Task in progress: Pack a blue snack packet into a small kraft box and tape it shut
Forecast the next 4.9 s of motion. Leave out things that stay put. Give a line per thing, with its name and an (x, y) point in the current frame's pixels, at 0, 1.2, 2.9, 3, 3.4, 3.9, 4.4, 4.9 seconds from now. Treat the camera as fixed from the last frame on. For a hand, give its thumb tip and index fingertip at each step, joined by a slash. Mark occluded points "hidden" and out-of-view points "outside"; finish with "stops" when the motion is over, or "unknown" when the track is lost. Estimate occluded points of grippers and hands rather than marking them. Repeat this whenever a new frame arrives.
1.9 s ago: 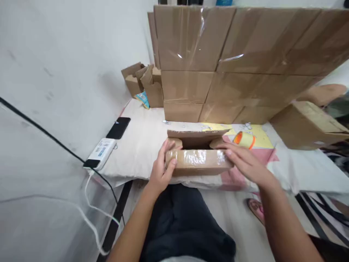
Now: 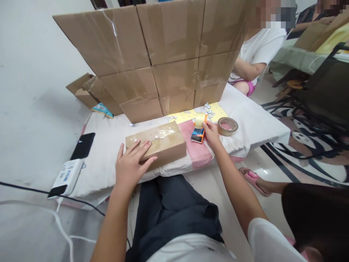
orange and blue tape dispenser: (200, 128) (199, 151) (203, 159) (202, 161) (206, 136) (200, 127) stops
strip of clear tape: hidden hidden hidden hidden (186, 170) (178, 167) (169, 170) (161, 142)
left hand: (154, 156)/(152, 143) (195, 162)/(199, 167) (211, 184)/(211, 167) (208, 183)/(210, 168) (185, 170)/(182, 165) (178, 168)/(176, 171) (169, 173)/(170, 174) (154, 156)/(142, 136)
right hand: (202, 123)/(201, 126) (207, 151)/(197, 146) (213, 148)/(208, 154) (211, 150)/(207, 155) (215, 127)/(210, 127) (205, 129)/(207, 125) (171, 172)/(170, 173) (160, 138)/(165, 144)

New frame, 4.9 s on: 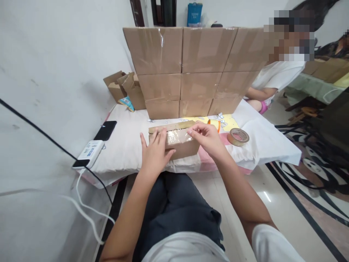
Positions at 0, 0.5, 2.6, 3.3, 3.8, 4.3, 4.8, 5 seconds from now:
small kraft box: (176, 141) (173, 143) (289, 138) (264, 116) (250, 104) stops
small kraft box: (115, 87) (115, 87) (115, 87) (115, 87) (115, 87) (117, 82) (95, 70) (81, 70)
blue snack packet: (127, 103) (127, 103) (127, 103) (127, 103) (127, 103) (126, 100) (118, 99) (120, 109)
strip of clear tape: (188, 133) (174, 132) hidden hidden hidden hidden hidden hidden
left hand: (173, 148)/(167, 128) (172, 152)/(171, 134) (161, 155)/(160, 150) (158, 153)/(157, 153) (120, 112)/(118, 111) (124, 94)/(120, 88) (106, 95)/(104, 95) (97, 101)/(96, 101)
right hand: (188, 129)/(189, 136) (174, 130)/(175, 134) (286, 145)/(327, 142) unknown

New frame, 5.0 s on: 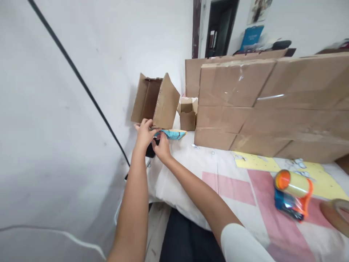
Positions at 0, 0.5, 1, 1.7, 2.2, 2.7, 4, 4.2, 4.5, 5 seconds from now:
small kraft box: (155, 103) (182, 157) (185, 168) (237, 210) (229, 211) (234, 206) (234, 200) (235, 199) (235, 192) (229, 194)
orange and blue tape dispenser: (292, 194) (292, 194) (292, 194) (292, 194) (292, 194) (292, 194) (292, 194) (293, 194) (281, 198) outside
blue snack packet: (172, 135) (213, 175) (204, 196) (255, 176) (218, 176) hidden hidden hidden hidden hidden
left hand: (157, 127)/(156, 126) (182, 169)/(178, 167) (179, 176)/(170, 175) (222, 236)/(219, 204) (212, 219)/(198, 203) (207, 216)/(189, 196) (230, 204)/(228, 190) (233, 206)/(227, 186) (231, 193)/(227, 178) outside/(323, 239)
right hand: (155, 140)/(156, 133) (196, 180)/(194, 166) (217, 193)/(210, 189) (261, 190)/(258, 185) (236, 187)/(245, 191) unknown

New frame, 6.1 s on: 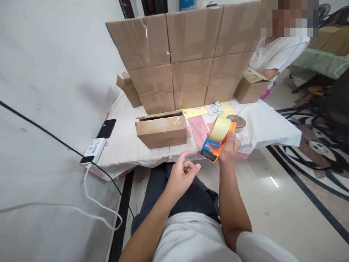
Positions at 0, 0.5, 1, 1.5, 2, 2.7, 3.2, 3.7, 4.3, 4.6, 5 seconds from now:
orange and blue tape dispenser: (218, 138) (206, 142) (201, 143) (200, 143) (201, 144) (197, 144) (201, 145) (200, 149) stops
left hand: (198, 164)/(194, 152) (199, 157)/(201, 159) (195, 161)/(193, 150) (196, 162)/(185, 148) (199, 163)/(187, 150) (195, 164)/(192, 171) (196, 163)/(197, 170) (197, 165)/(198, 173) (194, 166)/(197, 172) (193, 164)/(197, 172) (191, 166)/(196, 173)
right hand: (231, 132)/(218, 137) (214, 138)/(207, 147) (213, 134)/(207, 145) (212, 132)/(206, 142) (214, 133)/(204, 140) (208, 132)/(199, 139) (213, 133)/(206, 142) (213, 136)/(204, 141) (215, 137)/(207, 142) stops

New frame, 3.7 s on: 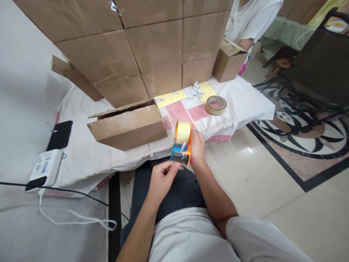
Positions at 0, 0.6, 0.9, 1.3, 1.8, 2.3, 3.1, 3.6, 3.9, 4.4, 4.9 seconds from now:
orange and blue tape dispenser: (182, 143) (184, 142) (182, 142) (181, 144) (179, 147) (180, 146) (179, 147) (177, 146) (176, 148) (178, 147) (180, 146)
left hand: (179, 163)/(182, 170) (177, 165)/(181, 170) (175, 164)/(181, 171) (173, 166)/(180, 172) (170, 166)/(177, 177) (179, 170)/(177, 176) (179, 170)/(177, 176) (172, 166)/(177, 175) (164, 164)/(175, 177) (181, 172)/(177, 177) (181, 171)/(177, 176)

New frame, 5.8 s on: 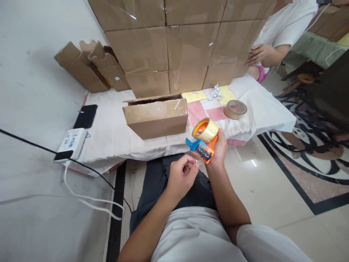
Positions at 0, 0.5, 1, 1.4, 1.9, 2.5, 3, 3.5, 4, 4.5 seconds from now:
orange and blue tape dispenser: (203, 140) (203, 133) (200, 109) (174, 117) stops
strip of clear tape: (198, 164) (187, 163) (177, 152) (174, 148) (169, 150) (156, 131) (149, 103) (152, 104) (155, 104) (155, 104)
left hand: (198, 163)/(196, 169) (186, 160)/(189, 167) (173, 153)/(181, 154) (171, 152)/(179, 152) (169, 157)/(174, 155) (144, 130)/(142, 123) (155, 124)/(147, 101) (155, 124)/(148, 102) (156, 124)/(155, 109) (156, 124)/(157, 110)
right hand: (220, 128)/(213, 130) (222, 121)/(213, 122) (204, 96)/(204, 100) (175, 152)/(170, 146) (172, 152)/(170, 154) (154, 128)/(161, 130) (146, 99)/(156, 105) (149, 103)/(157, 105) (154, 101)/(159, 104) (158, 104)/(160, 106)

